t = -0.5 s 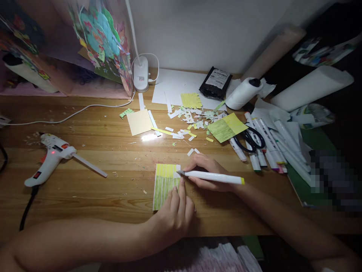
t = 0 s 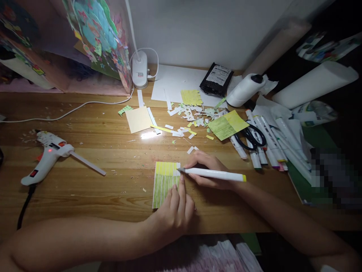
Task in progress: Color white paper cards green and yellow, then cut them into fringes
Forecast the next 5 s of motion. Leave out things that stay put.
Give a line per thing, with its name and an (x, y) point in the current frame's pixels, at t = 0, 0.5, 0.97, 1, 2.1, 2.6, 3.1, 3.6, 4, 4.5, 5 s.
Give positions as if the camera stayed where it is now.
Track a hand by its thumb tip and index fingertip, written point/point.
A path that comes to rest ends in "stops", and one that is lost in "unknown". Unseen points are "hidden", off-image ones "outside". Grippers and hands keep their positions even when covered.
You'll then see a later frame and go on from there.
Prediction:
white marker with yellow end: (213, 174) (212, 182) (211, 183) (211, 181) (214, 179) (216, 175) (214, 173) stops

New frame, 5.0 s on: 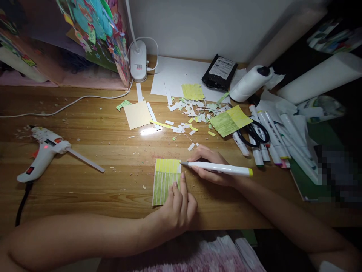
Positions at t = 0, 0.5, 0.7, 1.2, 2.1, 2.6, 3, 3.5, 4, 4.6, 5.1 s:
white marker with yellow end: (218, 168) (220, 169) (220, 168) (220, 170) (219, 174) (218, 173) (218, 172) (219, 174) (220, 172) (288, 215) outside
white marker cap: hidden hidden hidden hidden hidden hidden hidden hidden hidden (185, 198) (206, 196)
left hand: (191, 206)/(187, 191) (191, 206)/(187, 191) (192, 207)/(187, 191) (191, 206)/(187, 192) (193, 210)/(188, 193) (192, 209)/(189, 193) (192, 209)/(189, 194) (192, 209)/(189, 193) (192, 209)/(189, 193) (187, 200)/(187, 194) (202, 235)/(199, 227)
right hand: (194, 167)/(193, 165) (194, 167)/(193, 166) (194, 167)/(194, 166) (195, 168)/(195, 168) (193, 172)/(192, 171) (192, 173)/(190, 172) (193, 173)/(192, 171) (194, 172)/(193, 172) (195, 172)/(194, 172) (244, 208)/(228, 201) (202, 265)/(198, 247)

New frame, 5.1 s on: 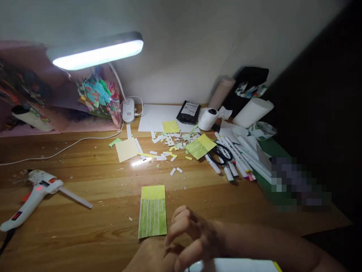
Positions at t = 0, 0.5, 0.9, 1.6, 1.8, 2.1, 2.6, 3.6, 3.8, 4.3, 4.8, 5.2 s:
white marker with yellow end: (235, 265) (219, 200) (237, 144) (239, 141) stops
green and yellow card with white stripes: (153, 211) (153, 211) (155, 215) (143, 172) (139, 169) (132, 162) (127, 160) (137, 167) (137, 166) (133, 164) (139, 165) (140, 165)
black scissors: (218, 153) (218, 153) (218, 153) (243, 149) (229, 149) (167, 180) (164, 200) (164, 201) (162, 202) (165, 202) (176, 186) (197, 172)
white marker cap: (182, 213) (198, 205) hidden hidden hidden hidden hidden hidden hidden hidden hidden hidden
left hand: (187, 262)/(186, 255) (181, 230)/(190, 193) (161, 198)/(165, 201) (145, 165)/(146, 163) (147, 170)/(144, 162) (140, 161)/(142, 161) (135, 159)/(139, 159) (131, 161)/(147, 163) (125, 163)/(143, 164) (116, 161)/(134, 164) (131, 161)/(135, 171) (189, 152)/(184, 141)
right hand: outside/(178, 267) (197, 201)/(190, 202) (243, 150)/(240, 143) (241, 155)/(246, 147) (221, 155)/(222, 147) (166, 173)/(160, 181) (169, 200)/(159, 216) (166, 202)/(156, 215) (165, 204)/(156, 218) (165, 200)/(158, 216) (166, 186)/(168, 193) (184, 169)/(182, 173)

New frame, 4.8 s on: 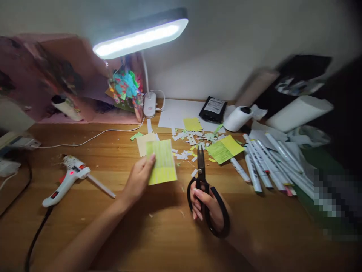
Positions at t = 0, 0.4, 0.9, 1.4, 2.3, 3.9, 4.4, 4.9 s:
solid green and yellow card: (225, 149) (228, 147) (208, 141) (190, 178) (196, 179) (185, 171) (189, 172) (190, 173)
black scissors: (204, 190) (229, 179) (273, 158) (219, 167) (223, 166) outside (361, 193) (287, 178)
left hand: (155, 157)/(157, 167) (215, 154)/(210, 140) (211, 137)/(204, 144) (178, 178)/(188, 190) (189, 194)/(191, 215) (194, 189)/(188, 204) (189, 190)/(186, 206) (186, 190)/(186, 205)
right hand: (192, 188)/(192, 196) (216, 173)/(211, 177) (257, 148)/(252, 157) (199, 174)/(202, 178) (204, 170)/(205, 172) outside (330, 183)/(347, 193) (264, 169)/(255, 182)

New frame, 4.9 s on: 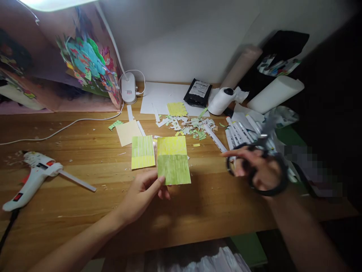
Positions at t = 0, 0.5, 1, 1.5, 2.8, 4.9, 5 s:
solid green and yellow card: (173, 159) (176, 172) (183, 180) (180, 183) (173, 188) (194, 146) (194, 146)
black scissors: (259, 155) (201, 158) hidden hidden (197, 168) (222, 146) (218, 151)
left hand: (167, 176)/(168, 190) (167, 185)/(175, 202) (174, 197)/(187, 220) (177, 199)/(182, 221) (180, 208)/(186, 192) (145, 153)/(145, 152) (143, 153)/(146, 154)
right hand: (240, 149)/(232, 161) (185, 170)/(192, 167) unknown

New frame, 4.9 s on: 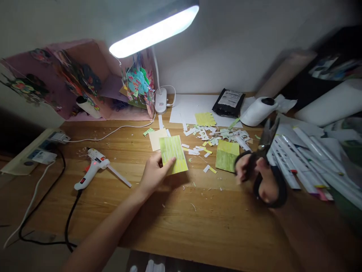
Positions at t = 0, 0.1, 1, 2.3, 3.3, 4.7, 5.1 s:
green and yellow card with white stripes: (173, 154) (172, 154) (176, 163) (178, 165) (182, 169) (190, 179) (191, 181)
black scissors: (262, 160) (257, 165) (207, 210) (205, 209) (207, 207) (210, 204) (211, 204)
left hand: (175, 158)/(174, 157) (175, 158)/(175, 159) (181, 165)/(182, 169) (184, 166)/(184, 167) (189, 172)/(191, 172) (196, 181)/(197, 187) (198, 184)/(198, 191)

